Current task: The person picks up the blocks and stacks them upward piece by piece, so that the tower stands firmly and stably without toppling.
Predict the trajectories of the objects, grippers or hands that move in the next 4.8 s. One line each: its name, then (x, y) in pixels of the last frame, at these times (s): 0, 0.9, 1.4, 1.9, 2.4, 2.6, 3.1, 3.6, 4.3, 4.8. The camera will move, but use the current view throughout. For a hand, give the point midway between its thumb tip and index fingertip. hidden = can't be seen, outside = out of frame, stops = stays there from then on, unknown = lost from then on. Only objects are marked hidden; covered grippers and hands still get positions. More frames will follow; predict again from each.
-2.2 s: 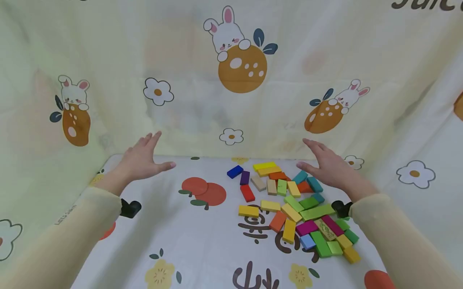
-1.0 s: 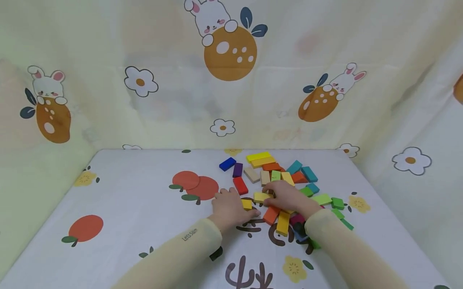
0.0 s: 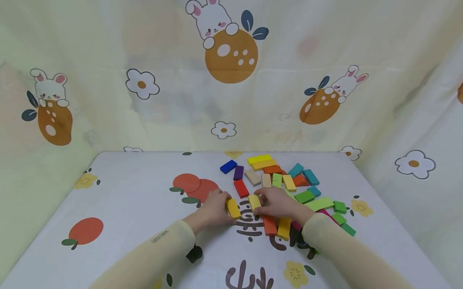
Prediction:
golden yellow block: (234, 209) (214, 227) stops
pale yellow block: (255, 204) (233, 226) (224, 229) stops
red block: (241, 189) (241, 189) (241, 189) (241, 189) (241, 189) (241, 189) (240, 188) (239, 189) (194, 216) (201, 229)
orange block: (270, 226) (270, 226) (270, 226) (270, 226) (270, 226) (268, 222) (269, 222) (269, 223) (243, 224) (237, 230)
left hand: (242, 208) (222, 226) (220, 229) (220, 229) (236, 193) (241, 191) (247, 191) (243, 191) (201, 216) (207, 228)
right hand: (260, 201) (242, 224) (233, 228) (233, 228) (267, 213) (273, 221) (277, 223) (277, 223) (251, 223) (246, 229)

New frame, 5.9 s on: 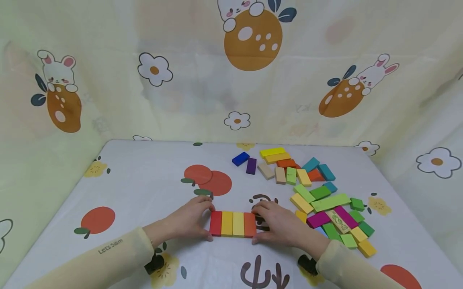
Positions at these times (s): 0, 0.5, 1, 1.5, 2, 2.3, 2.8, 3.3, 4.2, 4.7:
dark blue block: (241, 158) (241, 158) (241, 158) (242, 160) (240, 164) (239, 167) (239, 167) (239, 167) (231, 186) (226, 204)
left hand: (222, 223) (223, 198) (240, 165) (249, 160) (249, 165) (239, 176) (229, 219) (231, 222) (232, 223) (229, 214)
right hand: (258, 223) (267, 205) (273, 174) (262, 167) (258, 169) (257, 171) (256, 171) (247, 167) (245, 183) (241, 202)

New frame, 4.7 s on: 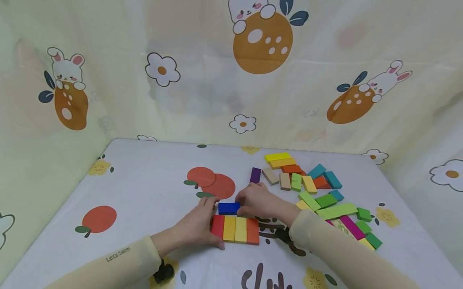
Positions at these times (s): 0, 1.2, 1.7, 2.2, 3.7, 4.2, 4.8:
purple block: (255, 176) (255, 176) (255, 176) (255, 176) (256, 200) (252, 212) (248, 213)
right hand: (244, 207) (245, 203) (287, 195) (280, 181) (272, 202) (268, 213) (265, 212)

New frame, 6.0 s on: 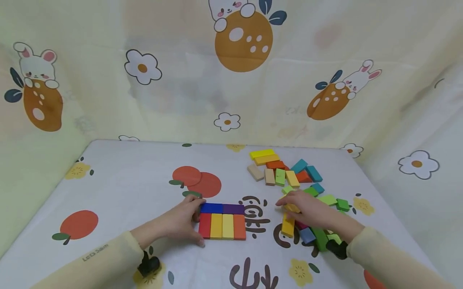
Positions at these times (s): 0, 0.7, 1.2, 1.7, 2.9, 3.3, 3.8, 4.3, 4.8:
golden yellow block: (288, 226) (278, 234) (243, 252) (218, 246) (210, 245) stops
pale yellow block: (290, 206) (290, 206) (290, 206) (290, 206) (290, 206) (290, 206) (289, 205) (288, 203) (281, 211)
right hand: (285, 210) (287, 229) (260, 251) (234, 247) (227, 245) (227, 245) (266, 212) (299, 209) (292, 213)

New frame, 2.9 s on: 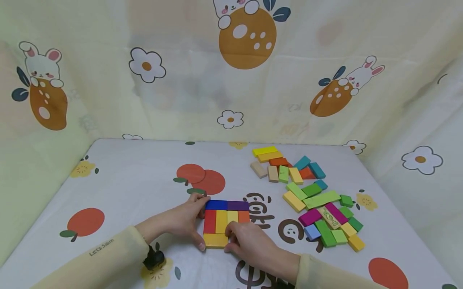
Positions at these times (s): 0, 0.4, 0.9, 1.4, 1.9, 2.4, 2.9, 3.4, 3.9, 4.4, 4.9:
pale yellow block: (294, 201) (294, 201) (293, 200) (293, 199) (286, 207) (276, 218) (256, 242) (247, 242) (241, 241) stops
right hand: (232, 241) (232, 241) (271, 208) (303, 206) (296, 209) (289, 219) (272, 242) (263, 242) (257, 243) (257, 247) (257, 247)

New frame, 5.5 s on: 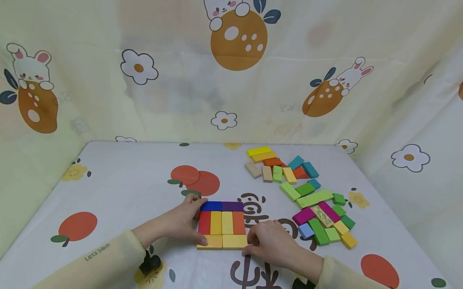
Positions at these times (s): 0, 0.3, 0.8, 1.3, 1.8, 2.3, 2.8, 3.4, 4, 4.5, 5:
light green block: (290, 191) (290, 191) (290, 191) (290, 191) (285, 193) (279, 199) (247, 208) (213, 220) stops
right hand: (252, 247) (253, 244) (298, 189) (294, 190) (290, 193) (286, 200) (257, 208) (224, 220) (221, 220) (240, 204) (292, 174)

